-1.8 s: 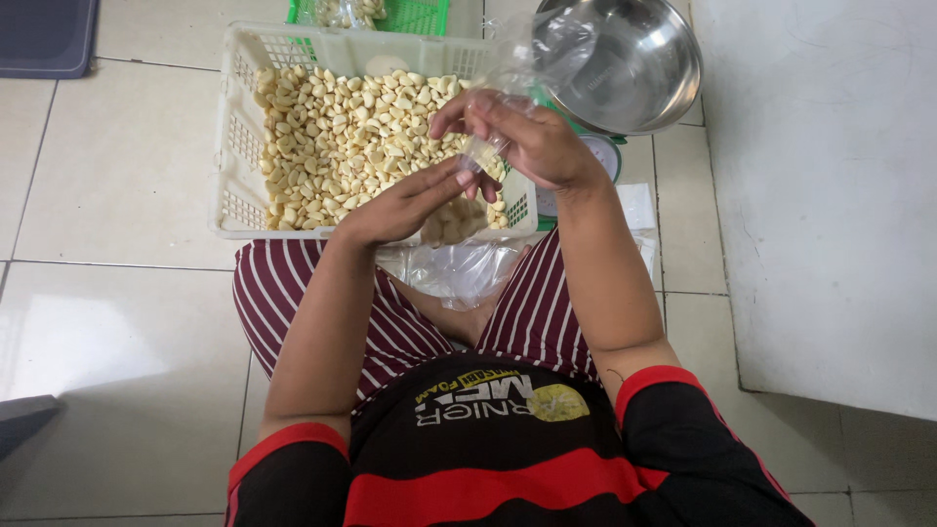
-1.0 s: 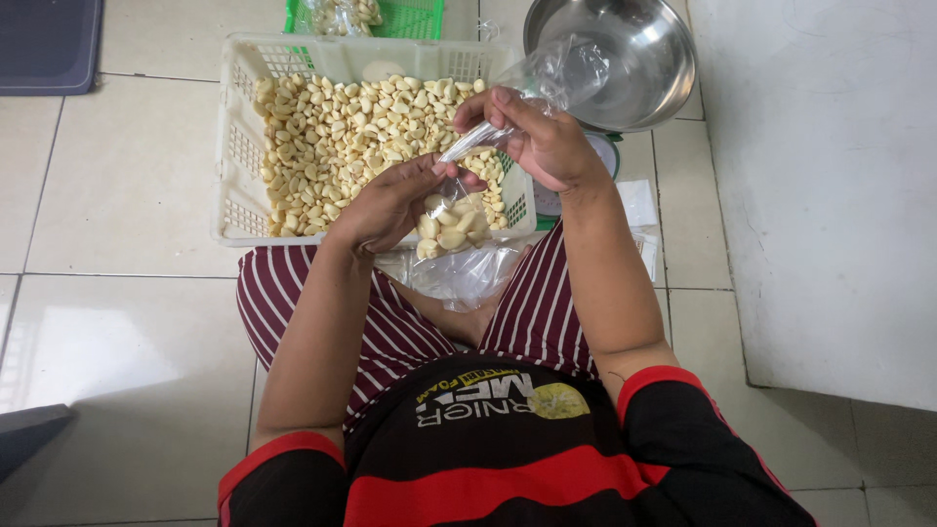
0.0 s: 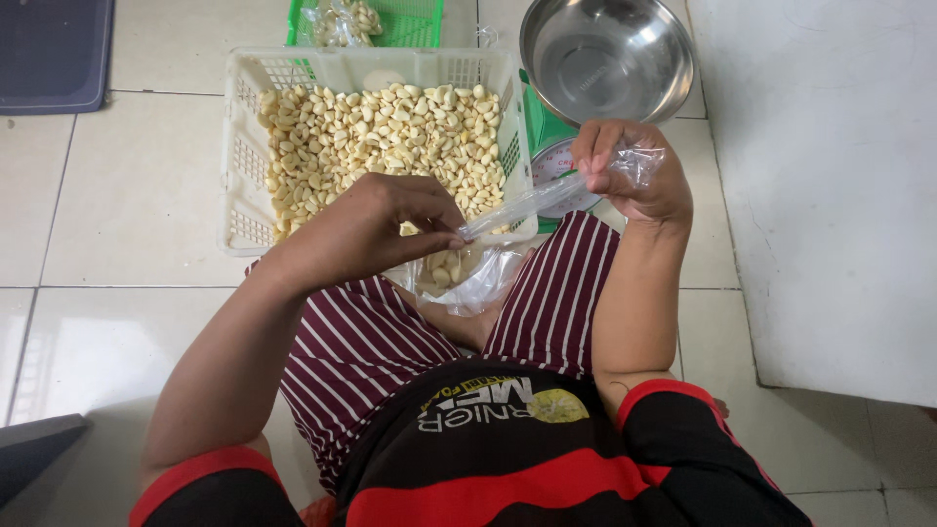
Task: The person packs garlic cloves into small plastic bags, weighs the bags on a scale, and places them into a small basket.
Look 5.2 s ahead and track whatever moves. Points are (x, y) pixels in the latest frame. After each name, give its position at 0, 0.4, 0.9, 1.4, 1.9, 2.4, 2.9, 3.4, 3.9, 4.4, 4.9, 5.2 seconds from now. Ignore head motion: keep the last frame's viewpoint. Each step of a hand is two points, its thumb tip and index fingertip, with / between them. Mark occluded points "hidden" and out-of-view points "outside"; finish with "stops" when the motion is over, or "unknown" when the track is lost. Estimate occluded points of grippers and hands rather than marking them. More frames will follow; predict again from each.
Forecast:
small clear bag of garlic cloves: (444, 263) (444, 263) (464, 289) (465, 270) (460, 253) (414, 188) (504, 249) (530, 276) (509, 272) (514, 294) (495, 271) (501, 273)
left hand: (457, 244)/(465, 238) (458, 258)/(459, 254) (468, 285)/(473, 280) (474, 269)/(476, 258) (471, 248)/(476, 233) (429, 177)/(419, 167) (504, 244)/(490, 233) (535, 265)/(521, 258) (506, 270)/(495, 259) (513, 287)/(505, 274) (481, 256)/(478, 249) (498, 252)/(494, 242)
right hand: (582, 182)/(594, 172) (587, 210)/(608, 199) (531, 270)/(506, 226) (553, 244)/(572, 224) (556, 186)/(560, 178) (427, 255)/(431, 244) (529, 197)/(548, 197) (597, 206)/(577, 174) (507, 262)/(489, 239) (534, 277)/(516, 256) (499, 266)/(519, 239) (508, 264)/(536, 231)

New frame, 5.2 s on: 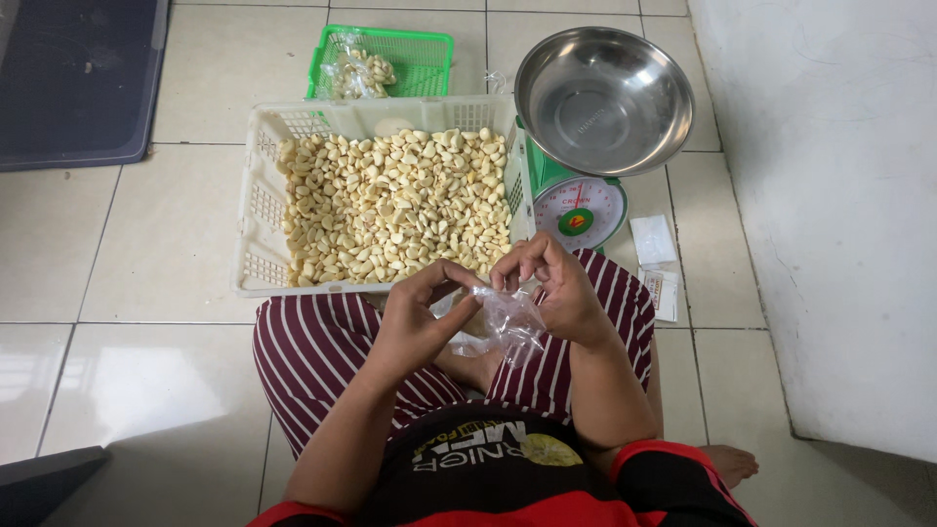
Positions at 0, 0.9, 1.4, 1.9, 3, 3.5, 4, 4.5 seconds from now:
small clear bag of garlic cloves: (483, 321) (489, 349) (498, 344) (495, 326) (517, 329) (479, 297) (453, 267) (444, 269)
left hand: (481, 300)/(477, 289) (498, 308)/(490, 285) (462, 296)/(497, 306) (504, 316)/(514, 309) (514, 282)/(537, 285) (483, 307)/(491, 269) (464, 296)/(446, 246) (455, 294)/(431, 225)
right hand: (489, 312)/(518, 278) (506, 310)/(505, 300) (506, 310)/(529, 281) (502, 301)/(526, 286) (518, 266)/(544, 259) (512, 231)/(511, 218) (465, 289)/(457, 245) (455, 269)/(459, 249)

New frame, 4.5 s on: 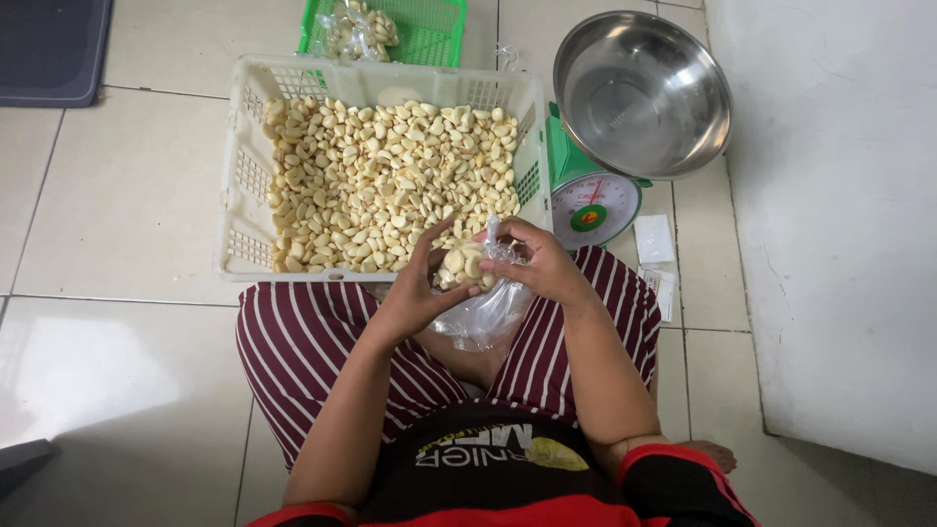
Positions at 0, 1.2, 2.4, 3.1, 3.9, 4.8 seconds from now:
small clear bag of garlic cloves: (467, 265) (403, 55) (410, 49) stops
empty clear plastic bag: hidden hidden hidden (463, 306) (487, 295) (579, 267)
left hand: (478, 294)/(454, 215) (428, 206)/(448, 211) (435, 209)/(450, 211) (389, 210)/(404, 215) (493, 336)/(489, 326) (478, 310)/(461, 311)
right hand: (477, 266)/(482, 244) (405, 44)/(411, 42) (396, 31)/(390, 12) (507, 323)/(495, 315) (490, 338)/(490, 328) (598, 214)/(605, 211)

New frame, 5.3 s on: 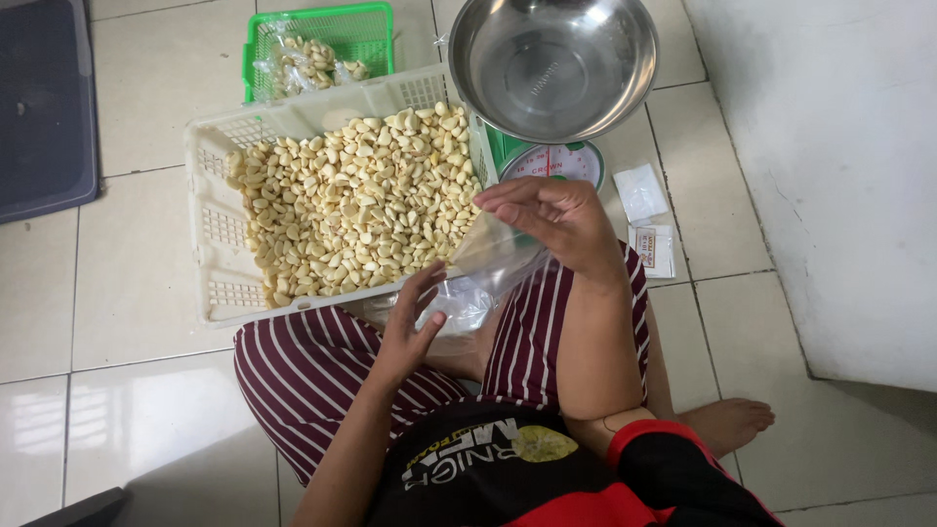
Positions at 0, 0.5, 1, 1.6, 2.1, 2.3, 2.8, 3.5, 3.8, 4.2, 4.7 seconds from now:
empty clear plastic bag: (493, 256) (478, 250) (424, 233) (368, 302) (361, 339) (360, 339) (360, 347) (393, 317) (388, 309) (373, 286) (356, 273)
left hand: (455, 316)/(432, 261) (432, 336)/(437, 319) (310, 331)/(321, 328) (366, 352)/(333, 362) (327, 336)/(331, 360) (317, 330)/(328, 352) (332, 312)/(331, 301) (381, 320)/(355, 292) (388, 340)/(371, 315) (340, 302)/(293, 283) (365, 301)/(322, 279)
right hand: (497, 211)/(487, 205) (551, 162)/(540, 142) (559, 154)/(556, 139) (414, 334)/(408, 310) (376, 352)/(371, 314) (374, 324)/(372, 310) (386, 356)/(360, 314) (398, 327)/(371, 278) (398, 281)/(377, 239) (373, 322)/(355, 274) (367, 289)/(348, 246)

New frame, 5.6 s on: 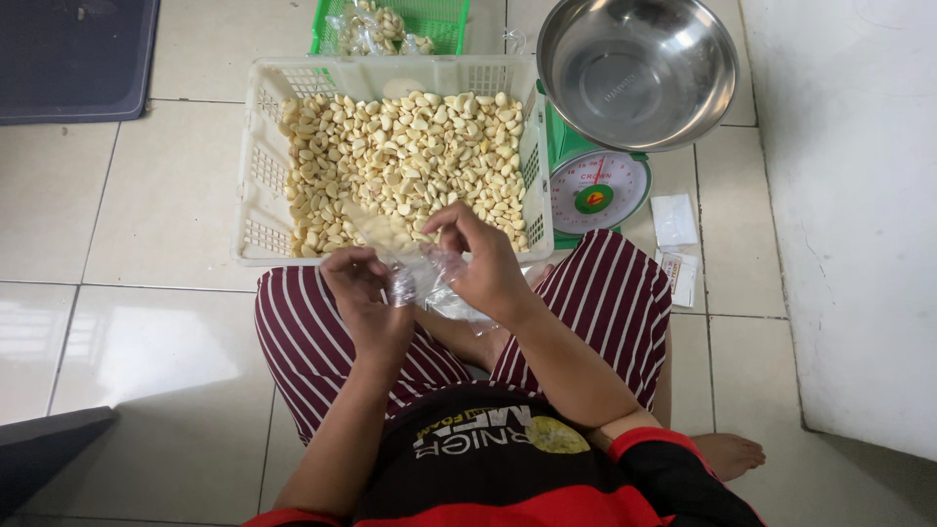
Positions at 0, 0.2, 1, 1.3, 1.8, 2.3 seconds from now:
empty clear plastic bag: (408, 263) (422, 256) (399, 242) (406, 252) (427, 241) (419, 255)
left hand: (407, 270)/(372, 256) (412, 278)/(413, 291) (394, 250)/(353, 206) (400, 254)/(360, 205) (386, 234)/(360, 201) (405, 238)/(398, 231)
right hand: (428, 251)/(427, 228) (436, 239)/(444, 186) (423, 253)/(407, 260) (428, 257)/(414, 258) (449, 252)/(444, 231) (443, 250)/(437, 252)

